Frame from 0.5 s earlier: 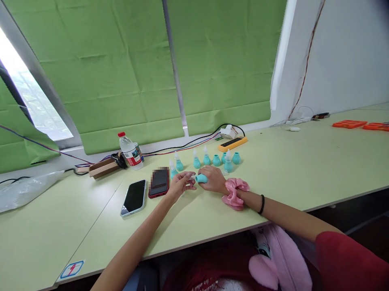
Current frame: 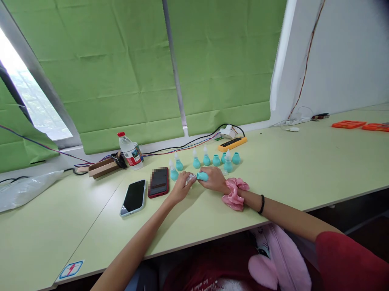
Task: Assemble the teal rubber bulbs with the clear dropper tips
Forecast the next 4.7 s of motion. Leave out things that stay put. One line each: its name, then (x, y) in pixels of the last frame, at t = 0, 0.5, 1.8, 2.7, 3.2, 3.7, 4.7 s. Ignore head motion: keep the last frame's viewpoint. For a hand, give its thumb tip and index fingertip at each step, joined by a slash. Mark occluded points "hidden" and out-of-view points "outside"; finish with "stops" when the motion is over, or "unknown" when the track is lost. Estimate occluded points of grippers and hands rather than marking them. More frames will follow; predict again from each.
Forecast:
teal rubber bulb: (203, 176) (203, 177) (208, 186) (206, 179) stops
clear dropper tip: (193, 177) (192, 176) (195, 183) (200, 170) (197, 174) stops
left hand: (196, 178)/(197, 179) (195, 177)/(194, 174) (199, 186)/(199, 181) (188, 185)/(194, 182) (189, 174)/(191, 171) (191, 174)/(191, 173) (191, 176)/(192, 175)
right hand: (199, 178)/(200, 178) (201, 180)/(202, 179) (203, 191)/(206, 191) (197, 182)/(201, 185) (200, 183)/(202, 184) (201, 184)/(205, 185) (196, 186)/(203, 186)

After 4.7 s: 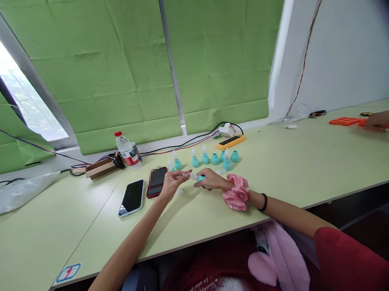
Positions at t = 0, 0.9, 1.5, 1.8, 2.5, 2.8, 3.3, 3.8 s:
teal rubber bulb: (202, 179) (207, 188) (208, 159) (209, 162) (204, 167) (196, 169) stops
clear dropper tip: (194, 176) (195, 181) (212, 150) (208, 158) (195, 167) (188, 172) stops
small clear nozzle cap: (189, 174) (191, 178) (214, 145) (207, 151) (191, 164) (184, 171) stops
left hand: (190, 176)/(190, 175) (190, 176)/(191, 179) (185, 176)/(182, 177) (186, 190)/(182, 186) (194, 188)/(197, 183) (191, 188)/(195, 183) (191, 187)/(193, 186) (198, 187)/(199, 176)
right hand: (195, 186)/(202, 186) (197, 190)/(203, 190) (204, 156)/(209, 160) (205, 164)/(211, 161) (211, 163)/(209, 161) (203, 181)/(201, 178) (201, 186)/(193, 180) (204, 183)/(206, 170)

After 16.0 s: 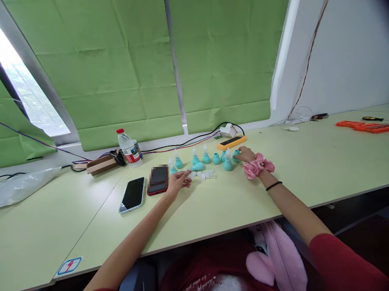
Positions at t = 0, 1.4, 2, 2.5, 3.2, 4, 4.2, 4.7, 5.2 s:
teal rubber bulb: (236, 157) (202, 179) (204, 180) (181, 181) (185, 186) (186, 185) (184, 181) (189, 180) (188, 182)
teal rubber bulb: (216, 159) (216, 159) (216, 159) (216, 159) (215, 160) (213, 161) (195, 174) (196, 183) (195, 183)
clear dropper tip: (188, 178) (194, 179) (195, 178) (185, 169) (191, 174) (190, 174) (185, 168) (190, 168) (189, 169)
left hand: (190, 172)/(192, 173) (197, 180)/(197, 179) (199, 180)/(199, 176) (184, 168)/(188, 171) (195, 176)/(193, 176) (194, 173)/(196, 173) (188, 168)/(191, 167) (191, 171)/(195, 165) (192, 171)/(195, 169)
right hand: (235, 152)/(238, 150) (201, 185)/(200, 182) (199, 186)/(198, 185) (206, 166)/(203, 165) (210, 166)/(207, 156) (209, 160)/(205, 159) (199, 173)/(197, 172) (192, 179)/(192, 174) (198, 171)/(197, 167)

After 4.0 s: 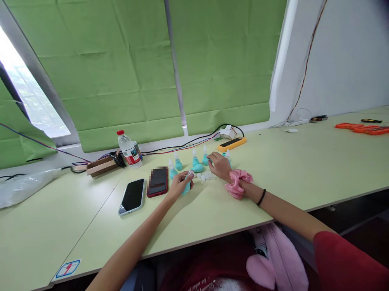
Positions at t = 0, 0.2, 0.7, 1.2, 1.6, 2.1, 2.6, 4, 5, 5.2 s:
teal rubber bulb: (186, 187) (184, 182) (189, 182) (188, 183) (191, 186) (189, 185) (188, 184) (183, 180) (184, 179) (187, 182)
teal rubber bulb: (213, 162) (196, 176) (196, 185) stops
clear dropper tip: (190, 175) (185, 169) (190, 170) (189, 171) (190, 173) (188, 171) (187, 170) (181, 168) (188, 173) (194, 176)
small clear nozzle cap: hidden hidden hidden hidden (209, 172) (208, 173) (207, 174) (194, 177) (203, 174) (201, 170)
left hand: (194, 175)/(197, 174) (188, 170)/(191, 168) (191, 173)/(195, 167) (192, 172)/(195, 171) (192, 173)/(196, 173) (190, 172)/(194, 172) (189, 170)/(193, 171) (183, 168)/(187, 169) (192, 176)/(192, 175) (195, 180)/(194, 174)
right hand: (209, 162)/(205, 161) (199, 175)/(197, 173) (193, 181)/(192, 176) (198, 173)/(197, 169) (209, 175)/(207, 173) (207, 173)/(207, 174) (206, 177)/(206, 175) (198, 181)/(194, 175) (204, 177)/(202, 175) (202, 174)/(200, 168)

